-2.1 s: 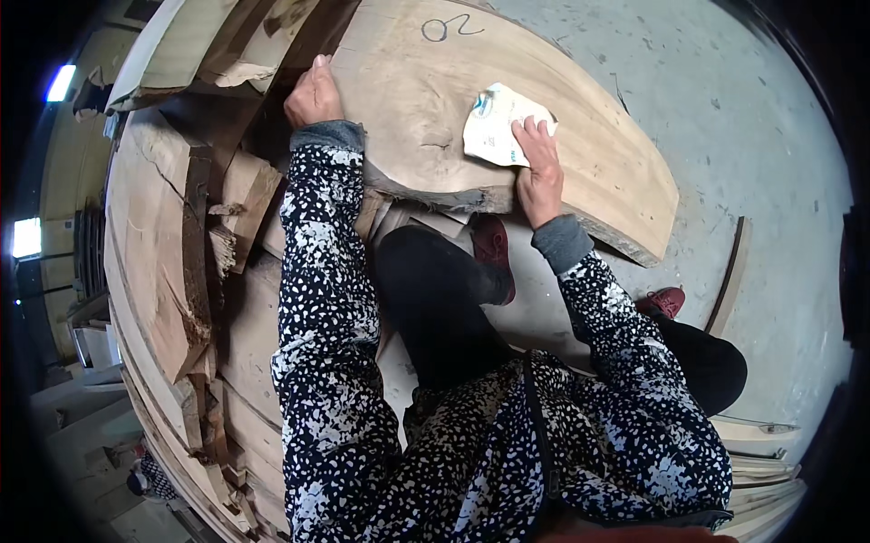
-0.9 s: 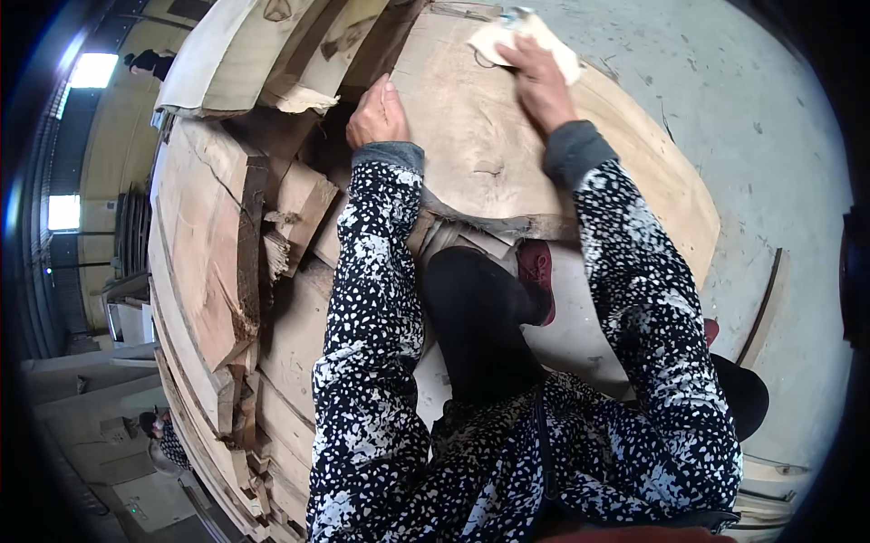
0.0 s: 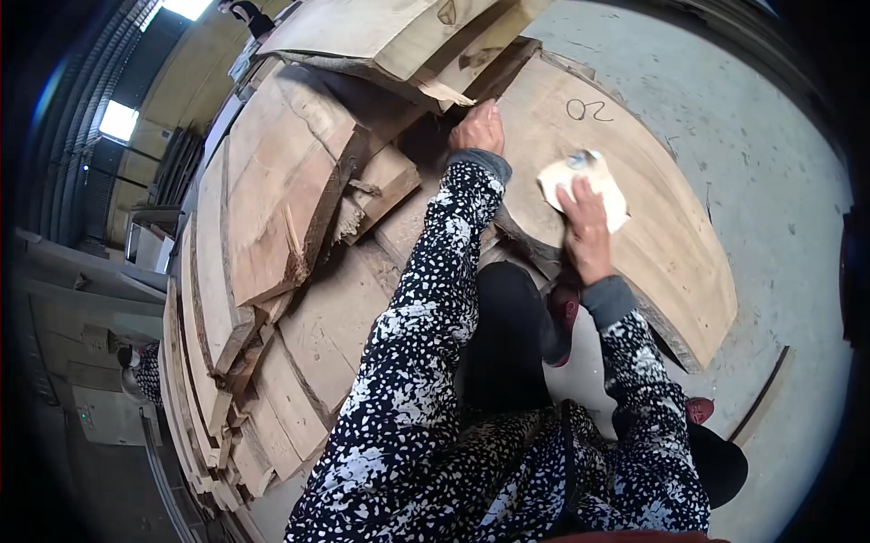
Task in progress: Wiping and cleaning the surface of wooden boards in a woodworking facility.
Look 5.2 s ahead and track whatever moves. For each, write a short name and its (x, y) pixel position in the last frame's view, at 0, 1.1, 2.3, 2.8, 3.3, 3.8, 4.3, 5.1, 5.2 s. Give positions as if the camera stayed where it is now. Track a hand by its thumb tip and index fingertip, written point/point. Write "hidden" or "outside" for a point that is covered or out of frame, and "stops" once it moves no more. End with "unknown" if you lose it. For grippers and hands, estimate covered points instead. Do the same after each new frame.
live-edge wooden slab marked 20: (612, 204) (642, 220) (648, 224) (625, 229) (620, 225) (621, 228) (624, 220) (631, 228) (628, 222)
sandpaper sheet with cream backing: (582, 191) (695, 321) (667, 196) (672, 235) (724, 340) (671, 251) (688, 302) (703, 314) (639, 260)
left hand: (494, 106)/(491, 102) (490, 103)/(485, 100) (482, 112)/(476, 106) (460, 108)/(453, 103) (447, 106)/(443, 101) (454, 104)/(445, 98) (457, 100)/(448, 95) stops
right hand: (579, 218)/(561, 187) (688, 307)/(692, 297) (639, 171)/(647, 153) (644, 226)/(655, 201) (728, 318)/(731, 317) (650, 256)/(648, 231) (674, 278)/(681, 270) (687, 313)/(698, 306) (625, 280)/(633, 256)

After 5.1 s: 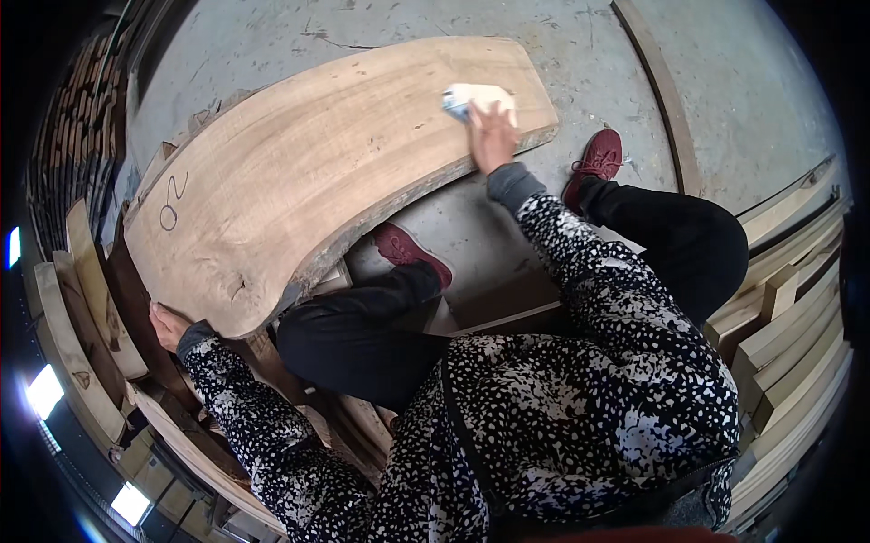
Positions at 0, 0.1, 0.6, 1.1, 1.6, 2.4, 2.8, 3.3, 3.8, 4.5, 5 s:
live-edge wooden slab marked 20: (340, 149) (329, 153) (302, 168) (295, 181) (286, 177) (303, 164) (313, 164) (327, 148) (334, 153) stops
sandpaper sheet with cream backing: (480, 105) (349, 186) (522, 116) (279, 167) (235, 246) (183, 241) (493, 74) (303, 206) (432, 117) (514, 106) (325, 181)
right hand: (467, 125)/(468, 106) (363, 211)/(339, 193) (492, 109)/(493, 97) (293, 188)/(259, 185) (247, 282)/(213, 281) (193, 275)/(164, 269) (478, 84)/(474, 69) (335, 221)/(287, 217) (432, 146)/(413, 117) (493, 120)/(499, 97) (340, 182)/(313, 168)

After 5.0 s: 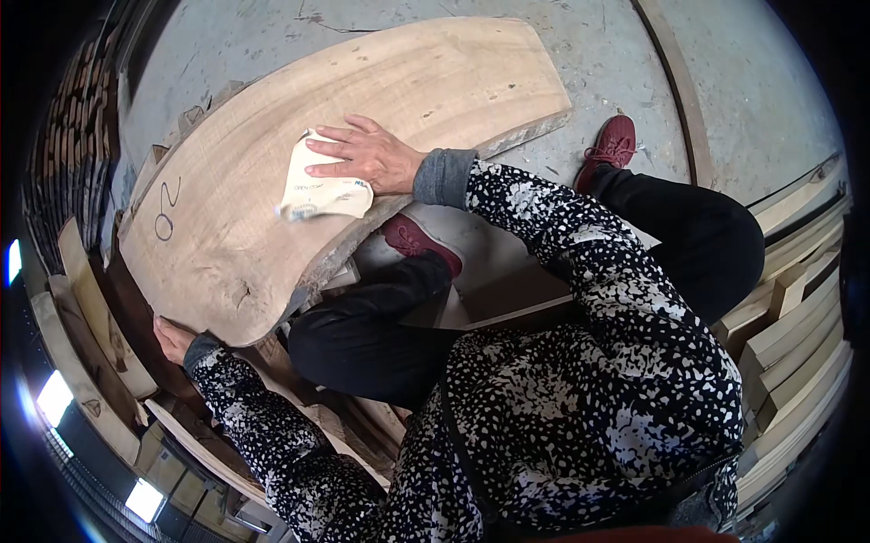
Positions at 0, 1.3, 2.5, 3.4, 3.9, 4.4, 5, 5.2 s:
live-edge wooden slab marked 20: (340, 143) (339, 145) (337, 150) (339, 148) (324, 158) (279, 192) (325, 144) (313, 144)
sandpaper sheet with cream backing: (326, 178) (550, 53) (363, 80) (417, 117) (408, 130) (426, 126) (276, 249) (329, 182)
left hand: (158, 319)/(157, 314) (160, 319)/(158, 314) (158, 327)/(159, 321) (157, 323)/(157, 317) (160, 316)/(161, 311) (159, 312)/(161, 302) (172, 290)/(172, 279) (171, 288)/(170, 277)
right hand: (343, 177)/(313, 165) (527, 55)/(531, 39) (388, 94)/(357, 72) (437, 139)/(401, 115) (417, 159)/(387, 129) (433, 151)/(413, 130) (314, 255)/(261, 262) (372, 201)/(319, 192)

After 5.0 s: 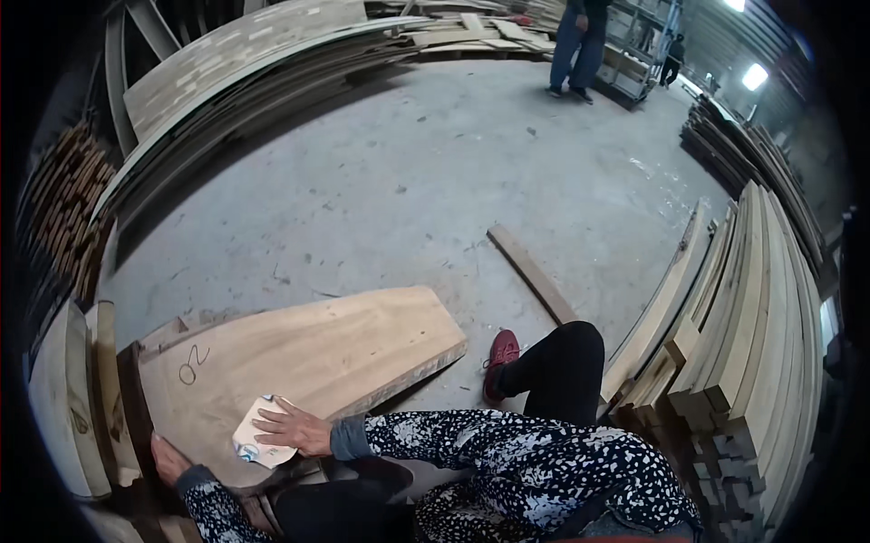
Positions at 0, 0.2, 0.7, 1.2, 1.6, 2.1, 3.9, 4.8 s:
sandpaper sheet with cream backing: (266, 432) (312, 388) (439, 279) (414, 295) (430, 285) (438, 288) (411, 381) (400, 380)
left hand: (155, 437)/(152, 432) (153, 436)/(149, 431) (152, 431)/(147, 426) (152, 431)/(147, 425) (151, 430)/(145, 426) (149, 432)/(143, 427) (155, 425)/(150, 423) (197, 485)/(195, 488)
right hand: (295, 445)/(255, 436) (341, 405)/(305, 394) (450, 291)/(446, 285) (429, 307)/(427, 300) (441, 302)/(433, 288) (455, 298)/(447, 289) (415, 375)/(423, 376) (400, 365)/(388, 372)

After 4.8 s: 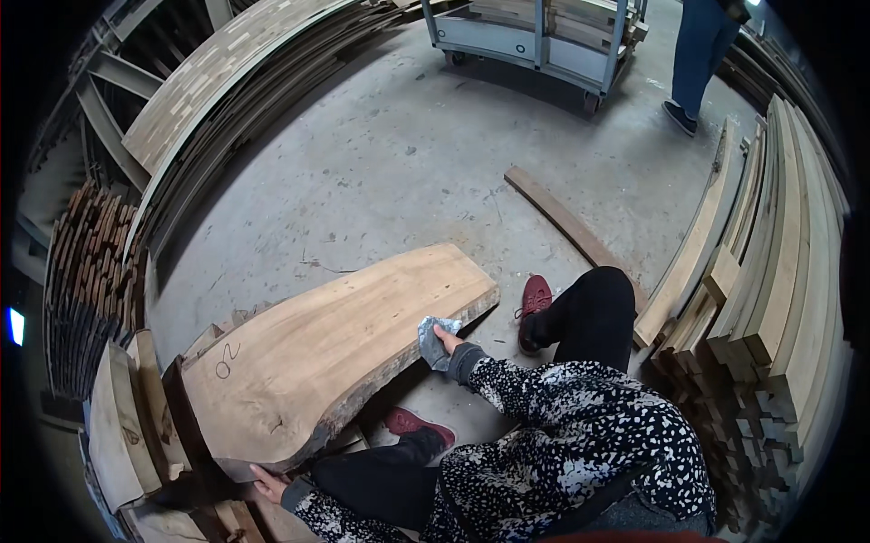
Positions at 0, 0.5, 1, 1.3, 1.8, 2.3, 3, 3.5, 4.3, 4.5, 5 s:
live-edge wooden slab marked 20: (337, 339) (342, 341) (357, 349) (358, 349) (328, 320) (314, 302) (299, 316) (362, 307) (388, 323) (397, 315) (433, 291)
sandpaper sheet with cream backing: (436, 341) (444, 318) (459, 291) (424, 332) (383, 277) (375, 216) (399, 328) (446, 329) (471, 312) (481, 308) (498, 295)
left hand: (253, 464)/(253, 468) (253, 461)/(257, 472) (288, 491)/(284, 493) (270, 490)/(270, 481) (216, 444)/(199, 451) (187, 398)/(175, 383) (188, 380)/(150, 366) (208, 329)/(202, 337) (243, 356)/(249, 381) (252, 348)/(258, 372) (280, 336)/(285, 360)
right hand: (435, 325)/(424, 333) (445, 300)/(434, 314) (467, 302)/(463, 288) (416, 356)/(402, 330) (375, 308)/(366, 278) (369, 226)/(376, 209) (404, 292)/(388, 304) (451, 298)/(442, 312) (463, 291)/(458, 298) (470, 287)/(464, 290) (488, 278)/(486, 281)

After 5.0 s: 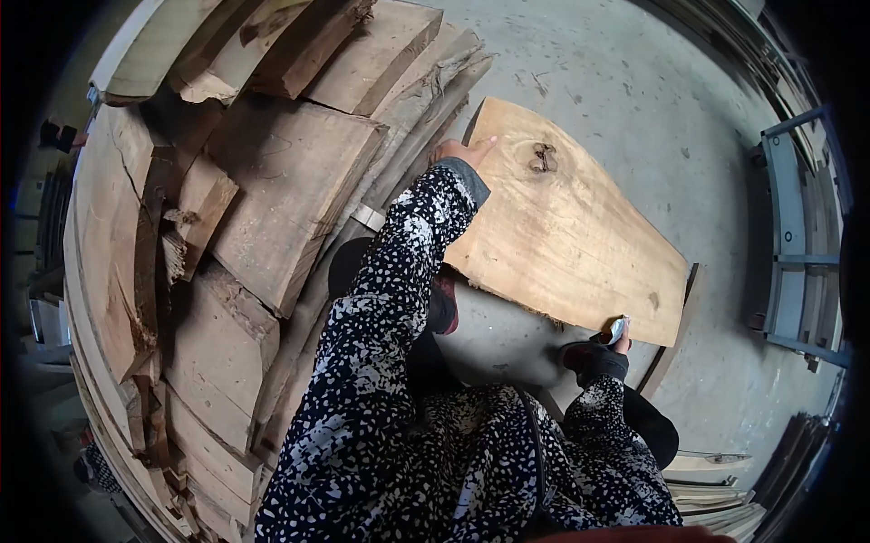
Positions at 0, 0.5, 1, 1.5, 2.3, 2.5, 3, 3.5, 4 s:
live-edge wooden slab marked 20: (564, 231) (559, 233) (559, 234) (547, 233) (542, 230) (551, 238) stops
sandpaper sheet with cream backing: (613, 331) (596, 334) (591, 339) (584, 331) (618, 299) (608, 263) (577, 271) (520, 242) (620, 253)
left hand: (493, 142)/(455, 153) (484, 139)/(447, 142) (480, 145)/(453, 134) (460, 207)/(449, 211) (470, 211)/(439, 201) (567, 168)/(537, 126) (612, 146)/(601, 120) (652, 186)/(646, 167) (670, 237)/(677, 223)
right hand: (626, 318)/(620, 313) (612, 320)/(603, 319) (609, 321)/(601, 321) (601, 314)/(591, 313) (636, 294)/(622, 291) (607, 265)/(623, 259) (560, 268)/(568, 249) (495, 251)/(498, 222) (602, 236)/(620, 228)

